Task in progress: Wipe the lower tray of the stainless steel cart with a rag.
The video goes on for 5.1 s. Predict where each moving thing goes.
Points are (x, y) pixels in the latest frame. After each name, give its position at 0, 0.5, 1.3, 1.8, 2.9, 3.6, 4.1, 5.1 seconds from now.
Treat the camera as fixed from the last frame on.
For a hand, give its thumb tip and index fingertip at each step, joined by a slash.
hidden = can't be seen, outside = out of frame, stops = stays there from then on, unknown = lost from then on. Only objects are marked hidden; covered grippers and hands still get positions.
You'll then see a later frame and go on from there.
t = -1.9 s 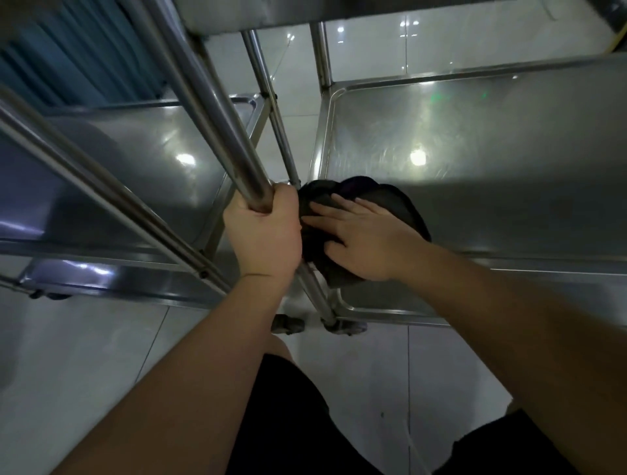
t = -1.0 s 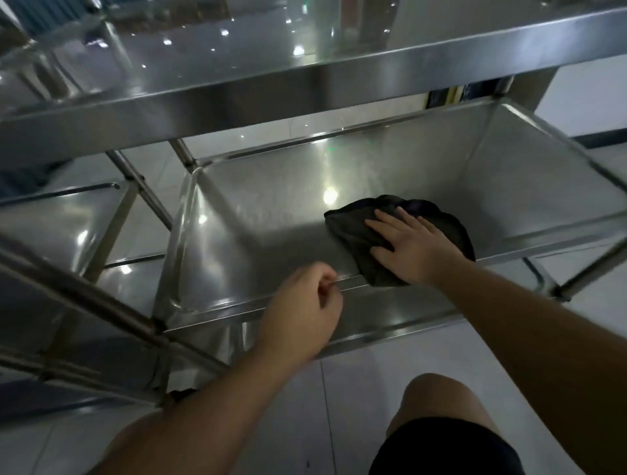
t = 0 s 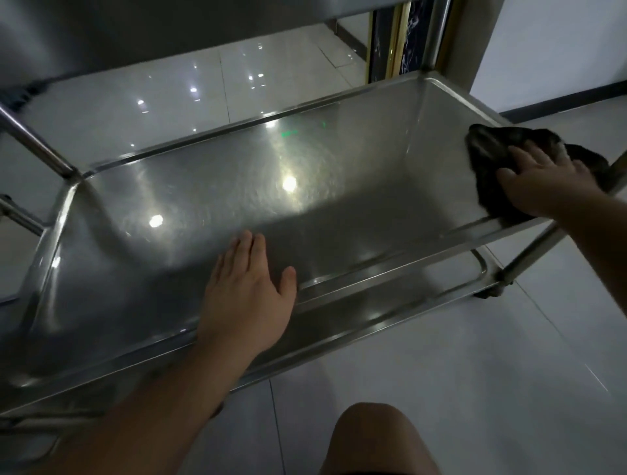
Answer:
dark cleaning rag: (529, 166) (411, 220) (371, 218) (418, 145) (330, 251) (326, 251) (230, 212) (222, 322)
left hand: (287, 265)/(255, 230) (275, 279)/(247, 241) (276, 281)/(246, 239) (272, 284)/(243, 241) (270, 285)/(244, 245) (176, 307)/(166, 265) (178, 313)/(169, 268) (151, 317)/(154, 278)
right hand: (499, 173)/(511, 150) (385, 236)/(373, 200) (343, 243)/(334, 206) (372, 148)/(399, 134) (288, 275)/(298, 229) (291, 259)/(301, 225) (187, 228)/(208, 196) (192, 356)/(205, 323)

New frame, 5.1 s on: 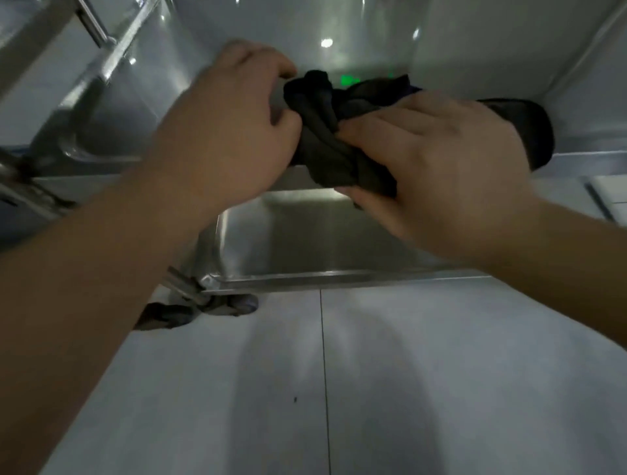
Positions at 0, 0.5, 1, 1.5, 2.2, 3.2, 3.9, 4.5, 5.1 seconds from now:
dark cleaning rag: (392, 127) (387, 199) (348, 289) (244, 240) (349, 237) (384, 196) (232, 256) (324, 246) (465, 239)
left hand: (284, 108)/(286, 69) (270, 201)/(279, 152) (241, 305)/(248, 284) (186, 294)/(168, 299) (179, 264)/(173, 268) (183, 265)/(178, 270) (182, 263)/(178, 269) (215, 317)/(191, 306) (333, 264)/(332, 257)
right hand: (342, 164)/(352, 137) (371, 232)/(360, 219) (336, 278)/(349, 289) (228, 225)/(233, 222) (332, 244)/(337, 226) (370, 199)/(386, 185) (202, 269)/(189, 255) (307, 256)/(298, 231) (445, 243)/(440, 219)

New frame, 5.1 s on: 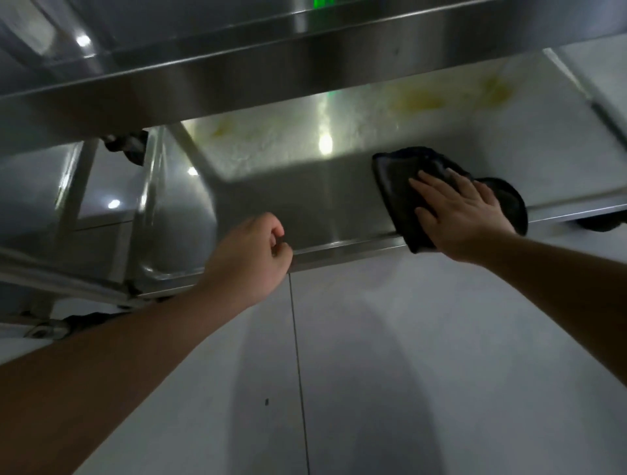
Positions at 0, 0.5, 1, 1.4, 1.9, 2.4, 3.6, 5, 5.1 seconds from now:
dark cleaning rag: (441, 196) (412, 207) (548, 168) (501, 166) (362, 152) (589, 165) (222, 207) (387, 236) (387, 240)
left hand: (282, 246)/(280, 238) (359, 209)/(336, 191) (346, 223)/(329, 199) (346, 224)/(328, 201) (340, 225)/(323, 199) (338, 228)/(322, 204) (187, 259)/(176, 238) (220, 262)/(211, 228) (243, 277)/(237, 240)
right hand: (416, 204)/(411, 175) (397, 220)/(384, 193) (516, 162)/(532, 141) (486, 173)/(478, 149) (341, 163)/(339, 138) (560, 165)/(583, 149) (203, 221)/(199, 193) (385, 260)/(375, 239) (384, 259)/(373, 247)

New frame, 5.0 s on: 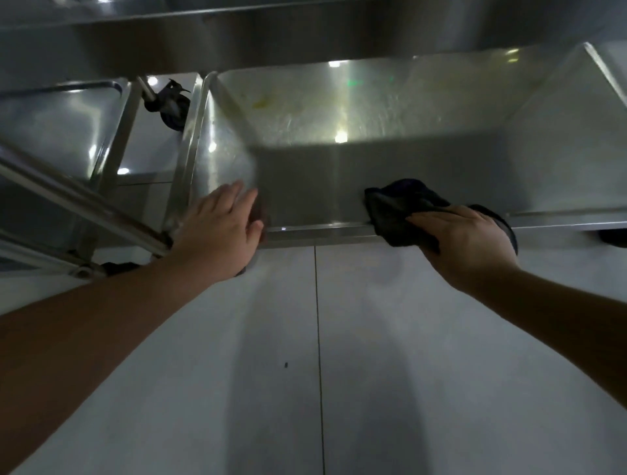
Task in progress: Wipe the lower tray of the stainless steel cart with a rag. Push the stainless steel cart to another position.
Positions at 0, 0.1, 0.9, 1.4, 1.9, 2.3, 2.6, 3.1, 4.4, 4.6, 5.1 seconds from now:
dark cleaning rag: (423, 215) (425, 219) outside hidden hidden hidden hidden hidden hidden hidden hidden
left hand: (257, 224)/(251, 191) (280, 240)/(275, 205) outside unknown
right hand: (419, 238)/(410, 218) (419, 237)/(408, 225) outside unknown

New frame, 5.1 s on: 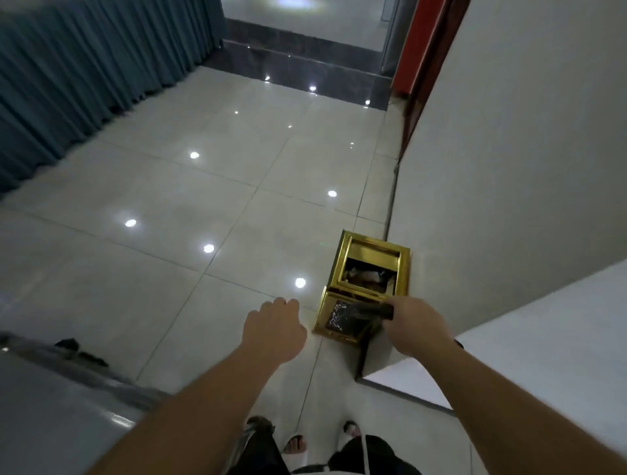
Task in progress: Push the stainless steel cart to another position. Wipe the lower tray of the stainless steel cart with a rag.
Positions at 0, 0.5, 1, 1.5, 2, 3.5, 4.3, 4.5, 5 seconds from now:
dark cleaning rag: (382, 311) (272, 238) (178, 227) (73, 230) (91, 278) (190, 391) (217, 441) (231, 438) (204, 444)
left hand: (296, 319)/(292, 308) (221, 286)/(211, 282) (132, 281)/(126, 283) (66, 314)/(63, 321) (157, 317)/(155, 336) (223, 388)/(221, 399) (250, 417)/(256, 422) (239, 428)/(246, 443) (240, 437)/(243, 430)
right hand: (383, 319)/(377, 318) (279, 234)/(279, 240) (181, 221)/(183, 229) (74, 225)/(81, 229) (88, 271)/(94, 272) (189, 392)/(192, 395) (215, 442)/(216, 446) (237, 441)/(235, 446) (216, 440)/(209, 459)

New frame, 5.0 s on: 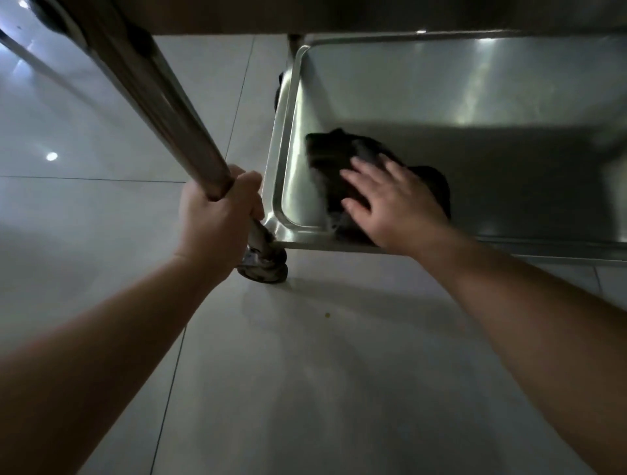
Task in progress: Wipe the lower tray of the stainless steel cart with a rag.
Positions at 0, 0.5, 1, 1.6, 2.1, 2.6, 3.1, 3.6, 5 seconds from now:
dark cleaning rag: (370, 186) (327, 168) (443, 107) (334, 183) (297, 167) (348, 206) (512, 207) (535, 216) outside
left hand: (255, 178)/(252, 198) (254, 188)/(248, 207) (255, 186)/(255, 206) (257, 192)/(255, 213) (257, 190)/(255, 209) (254, 192)/(251, 199) (384, 278)/(379, 263) (426, 233)/(436, 229) (569, 221)/(536, 183)
right hand: (345, 198)/(345, 169) (296, 177)/(299, 147) (413, 107)/(431, 93) (319, 197)/(309, 169) (259, 165)/(255, 146) (328, 221)/(317, 190) (485, 219)/(474, 184) (519, 256)/(492, 196) outside

